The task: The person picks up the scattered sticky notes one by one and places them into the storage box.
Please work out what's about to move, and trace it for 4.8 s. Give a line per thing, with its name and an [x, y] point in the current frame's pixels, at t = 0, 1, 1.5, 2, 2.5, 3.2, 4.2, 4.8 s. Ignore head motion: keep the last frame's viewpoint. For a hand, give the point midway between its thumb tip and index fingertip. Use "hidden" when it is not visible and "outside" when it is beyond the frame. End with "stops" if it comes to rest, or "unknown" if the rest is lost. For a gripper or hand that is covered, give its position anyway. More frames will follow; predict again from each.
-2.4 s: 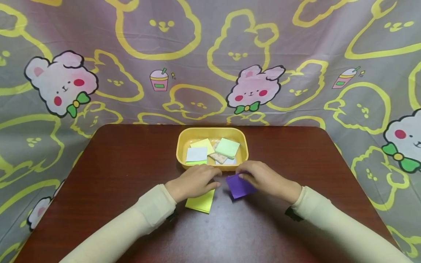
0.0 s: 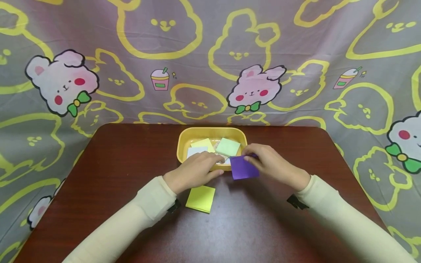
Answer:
purple sticky note pad: [244, 167] [243, 159] [243, 156] [243, 154] [240, 152] [236, 150] [229, 150] [227, 152]
left hand: [224, 167] [224, 163] [222, 158] [220, 156] [219, 154] [216, 154] [213, 152] [210, 153]
right hand: [242, 158] [243, 151] [241, 148] [242, 146] [240, 144] [236, 142] [230, 142] [228, 145]

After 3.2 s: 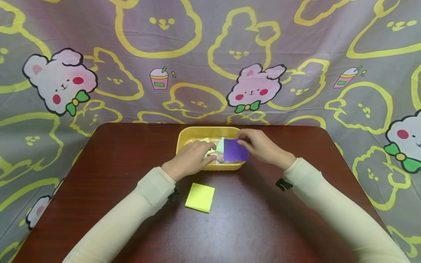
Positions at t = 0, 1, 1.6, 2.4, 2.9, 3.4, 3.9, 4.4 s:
purple sticky note pad: [236, 150] [229, 150] [227, 152] [225, 153] stops
left hand: [216, 153] [212, 152] [210, 152] [209, 152] [209, 153] [207, 154] stops
right hand: [236, 142] [230, 142] [227, 145] [223, 147] [222, 148] [222, 148] [221, 149] [221, 153]

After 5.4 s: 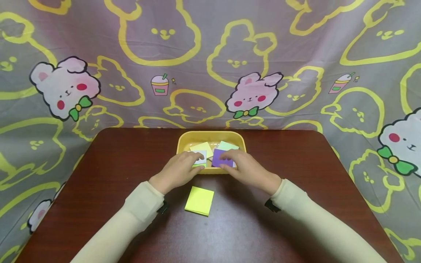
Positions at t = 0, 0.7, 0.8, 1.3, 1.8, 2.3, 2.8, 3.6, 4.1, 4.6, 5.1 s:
left hand: [203, 164] [202, 168] [202, 169] [200, 174] [198, 177] [199, 182] [200, 188] [200, 195] [198, 200] [196, 201] [194, 197]
right hand: [219, 164] [219, 172] [219, 173] [218, 178] [217, 182] [218, 187] [216, 193] [216, 198] [216, 198] stops

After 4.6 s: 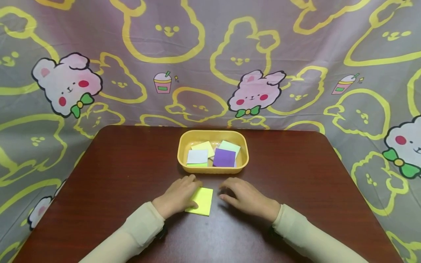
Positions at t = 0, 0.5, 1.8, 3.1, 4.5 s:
neon yellow sticky note pad: [199, 201] [197, 200] [198, 194] [195, 185] [192, 176]
left hand: [199, 198] [197, 194] [199, 188] [194, 178] [192, 168]
right hand: [219, 193] [218, 192] [218, 186] [216, 181] [215, 173]

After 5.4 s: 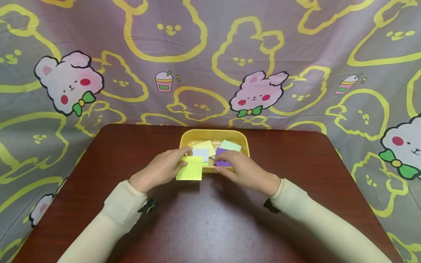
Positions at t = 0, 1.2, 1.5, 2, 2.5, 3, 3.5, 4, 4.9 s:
neon yellow sticky note pad: [189, 168] [189, 159] [190, 157] [189, 155] [189, 154] [191, 151] [193, 149] [196, 149] [201, 151]
left hand: [189, 160] [188, 151] [188, 150] [188, 147] [188, 146] [190, 143] [192, 141] [194, 141] [201, 144]
right hand: [214, 166] [213, 161] [214, 160] [214, 157] [214, 155] [215, 151] [217, 150] stops

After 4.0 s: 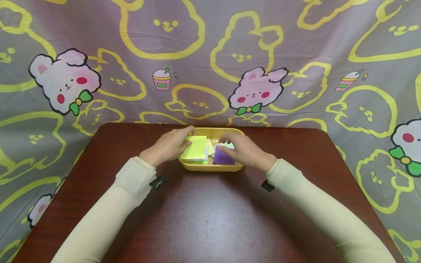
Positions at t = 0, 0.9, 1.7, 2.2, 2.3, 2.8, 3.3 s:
neon yellow sticky note pad: [195, 148] [200, 149] [201, 152] stops
left hand: [193, 139] [200, 142] [201, 145] stops

